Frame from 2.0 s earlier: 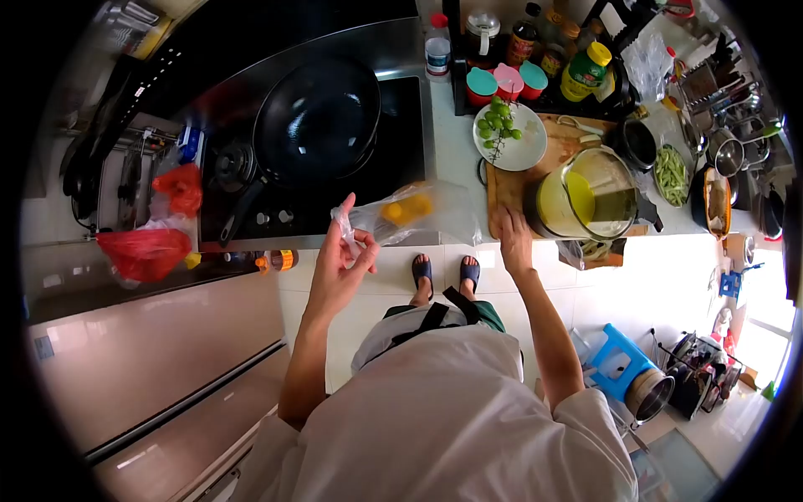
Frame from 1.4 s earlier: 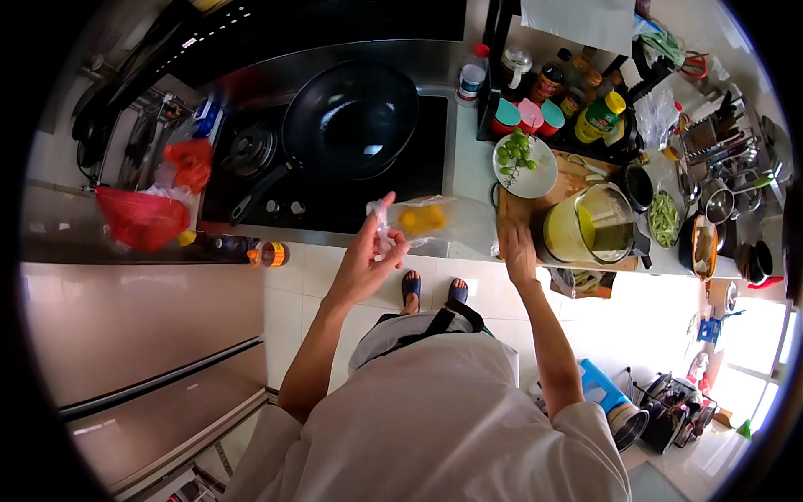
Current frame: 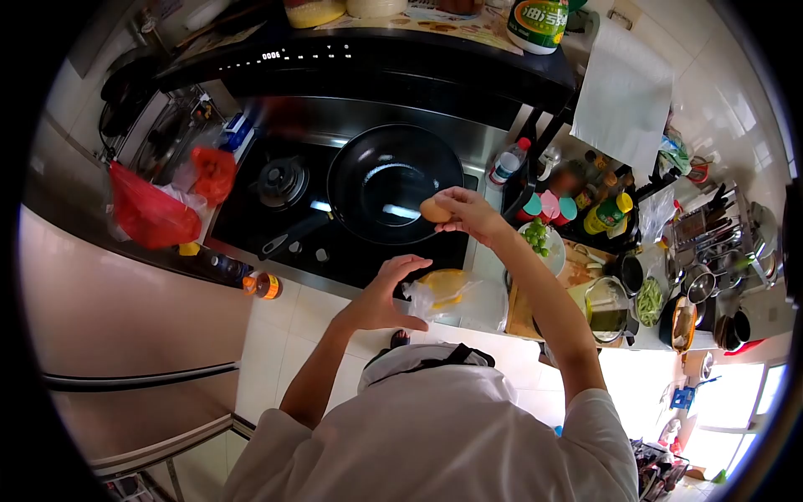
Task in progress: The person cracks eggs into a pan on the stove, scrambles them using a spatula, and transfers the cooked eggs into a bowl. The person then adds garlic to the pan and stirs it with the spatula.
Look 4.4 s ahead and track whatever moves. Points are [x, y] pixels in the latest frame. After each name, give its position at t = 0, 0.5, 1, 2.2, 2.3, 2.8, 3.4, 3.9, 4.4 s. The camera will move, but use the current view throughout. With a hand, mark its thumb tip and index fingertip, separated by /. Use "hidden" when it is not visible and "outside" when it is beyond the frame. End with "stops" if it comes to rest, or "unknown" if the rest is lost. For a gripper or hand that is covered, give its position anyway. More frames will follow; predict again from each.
clear plastic bag with egg: [449, 296] [449, 296] [449, 296] [449, 296] [449, 296] [449, 296] [456, 289] [484, 299] [519, 374]
brown egg: [435, 210] [407, 184] [399, 187] [421, 172] [424, 175] [523, 257] hidden hidden hidden
metal spatula with dark red handle: hidden hidden hidden hidden hidden hidden hidden [722, 258] [708, 245]
left hand: [427, 322]/[431, 268] [406, 191]/[405, 176] [401, 195]/[398, 181] [377, 182]/[386, 169] [391, 173]/[391, 161] [439, 330]/[431, 279] [452, 287]/[451, 274] [489, 282]/[476, 262] [527, 431]/[494, 409]
right hand: [439, 195]/[435, 199] [409, 188]/[406, 179] [406, 194]/[399, 185] [429, 185]/[423, 163] [421, 185]/[429, 162] [514, 273]/[527, 241] [587, 357]/[600, 356] [682, 329]/[685, 326] [712, 235]/[712, 238]

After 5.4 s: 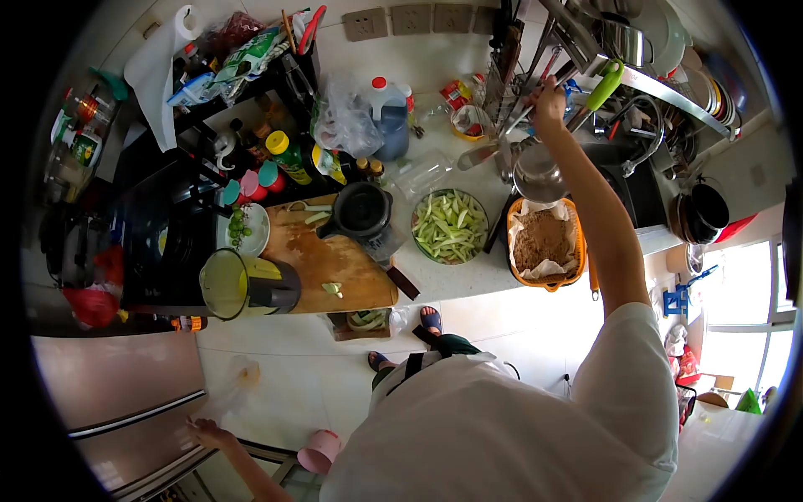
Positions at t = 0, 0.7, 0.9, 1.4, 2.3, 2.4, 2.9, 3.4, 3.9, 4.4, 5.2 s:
clear plastic bag with egg: [236, 383] [237, 400] [192, 372] [125, 321] [137, 343] [134, 336] [139, 340] [114, 315] [108, 227] [140, 224] [144, 208]
metal spatula with dark red handle: [508, 125] [186, 220] [108, 264] [140, 263] [133, 282] [136, 276] [140, 279] [143, 278] stops
left hand: [184, 424]/[185, 414] [152, 394]/[158, 386] [119, 376]/[124, 367] [82, 343]/[86, 336] [90, 355]/[93, 349] [89, 354]/[92, 347] [85, 345]/[87, 341] [59, 334]/[61, 333] [40, 294]/[43, 286] [55, 230]/[58, 230] [83, 222]/[86, 221]
right hand: [546, 73]/[539, 83] [171, 238]/[181, 216] [103, 279]/[102, 264] [144, 267]/[136, 269] [134, 290]/[130, 288] [137, 285]/[133, 282] [142, 289]/[134, 282] [143, 362]/[143, 358] [120, 304]/[121, 301] [124, 276]/[129, 276] [98, 246]/[105, 242]

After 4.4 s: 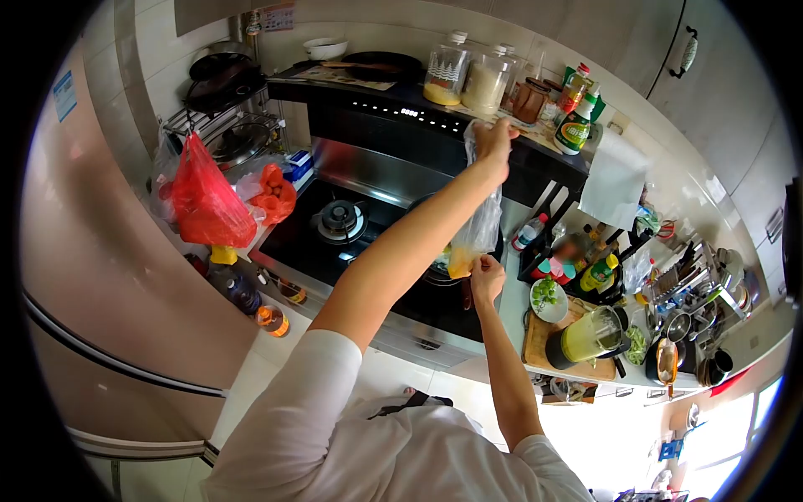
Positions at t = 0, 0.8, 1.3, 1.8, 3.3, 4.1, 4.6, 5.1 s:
clear plastic bag with egg: [477, 220] [478, 206] [455, 179] [456, 198] [433, 198] [515, 274] [577, 392] [588, 390]
metal spatula with dark red handle: [465, 286] [465, 286] [465, 286] [465, 286] [458, 260] [486, 310] [473, 274] [473, 274]
left hand: [508, 117]/[504, 123] [466, 149]/[460, 151] [465, 217]/[457, 181] [445, 199]/[445, 195] [418, 205]/[429, 200] [502, 282]/[513, 282] [559, 396]/[561, 396] [575, 396]/[589, 384]
right hand: [478, 256]/[478, 261] [502, 204]/[503, 209] [475, 165]/[477, 174] [490, 222]/[496, 219] [469, 274]/[469, 263] [503, 317]/[511, 310] [585, 401]/[587, 395] [582, 400]/[590, 396]

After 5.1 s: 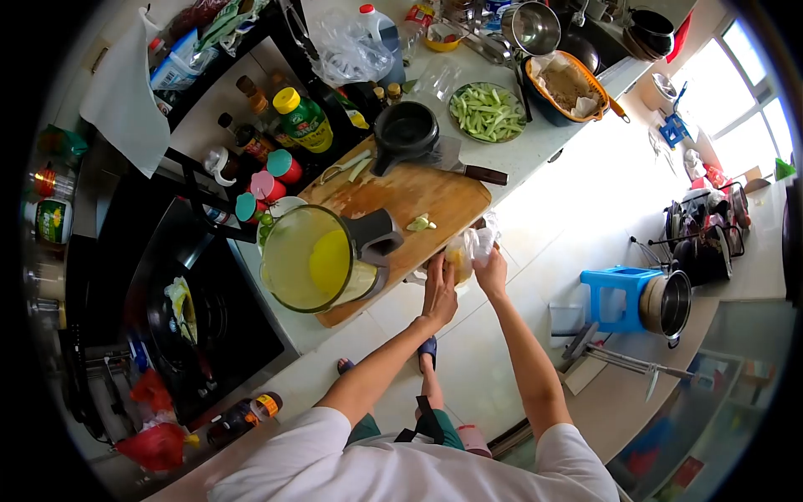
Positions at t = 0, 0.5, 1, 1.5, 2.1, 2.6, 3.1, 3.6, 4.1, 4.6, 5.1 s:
metal spatula with dark red handle: [198, 351] [198, 351] [198, 351] [198, 351] [165, 347] [159, 337] [172, 338] [172, 349] [162, 341] [156, 330] [180, 356]
left hand: [447, 285]/[450, 257] [441, 325]/[440, 306] [378, 373]/[378, 363] [281, 431]/[281, 419] [238, 440]/[241, 434] [233, 451]/[236, 444] [231, 441]/[232, 434] [214, 399]/[206, 395] [248, 420]/[240, 413] [263, 439]/[256, 434] [270, 447]/[263, 442]
right hand: [477, 261]/[485, 245] [442, 275]/[446, 273] [445, 293]/[442, 292] [285, 443]/[284, 434] [171, 368]/[163, 355] [168, 356]/[157, 344] [177, 357]/[171, 345] [177, 367]/[171, 356] [166, 355]/[162, 347] [160, 345]/[155, 336] [182, 373]/[176, 361]

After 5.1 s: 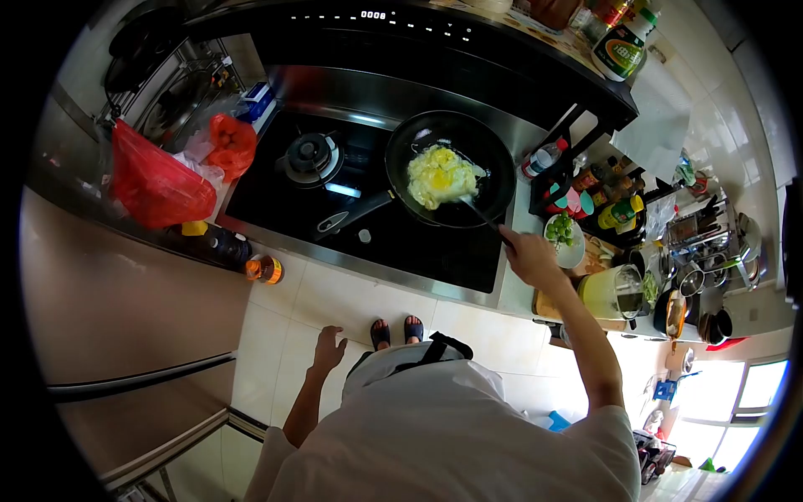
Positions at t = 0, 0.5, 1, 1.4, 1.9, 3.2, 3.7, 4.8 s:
metal spatula with dark red handle: [487, 221] [502, 204] [486, 230] [488, 211] [476, 176] [500, 200] [478, 204] [485, 210]
left hand: [346, 341]/[341, 329] [341, 356]/[335, 345] [337, 357]/[330, 346] [338, 356]/[331, 345] [362, 337]/[368, 326] outside outside [453, 395]/[470, 394]
right hand: [509, 245]/[501, 226] [523, 235]/[517, 215] [518, 257]/[509, 238] [516, 246]/[510, 226] [495, 211]/[493, 189] [524, 235]/[520, 215] [499, 229]/[496, 210] [504, 235]/[499, 220]

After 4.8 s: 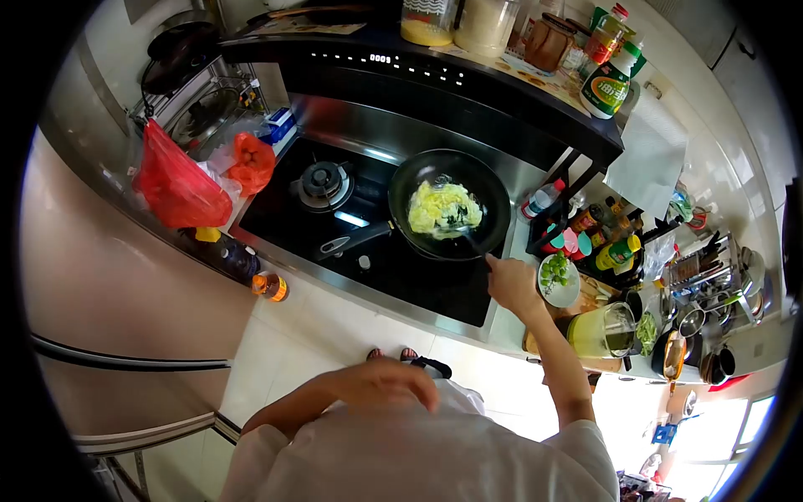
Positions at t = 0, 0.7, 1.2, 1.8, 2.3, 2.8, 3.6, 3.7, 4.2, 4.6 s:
metal spatula with dark red handle: [473, 242] [482, 213] [462, 232] [463, 236] [468, 193] [507, 238] [495, 199] [505, 194] [501, 213] [443, 187]
left hand: [415, 402]/[431, 403] [318, 386]/[320, 383] [318, 387]/[320, 384] [315, 391]/[318, 388] [316, 395]/[318, 392] [318, 394]/[321, 392] [337, 311]/[340, 300] [337, 294]/[338, 280] [348, 262]/[345, 237] [339, 259]/[340, 234]
right hand: [489, 267]/[486, 253] [500, 241]/[496, 224] [489, 257]/[483, 240] [478, 260]/[482, 254] [476, 208]/[475, 201] [540, 238]/[525, 234] [525, 211]/[519, 204] [535, 205]/[529, 206] [531, 221]/[524, 217] [473, 209]/[470, 196]

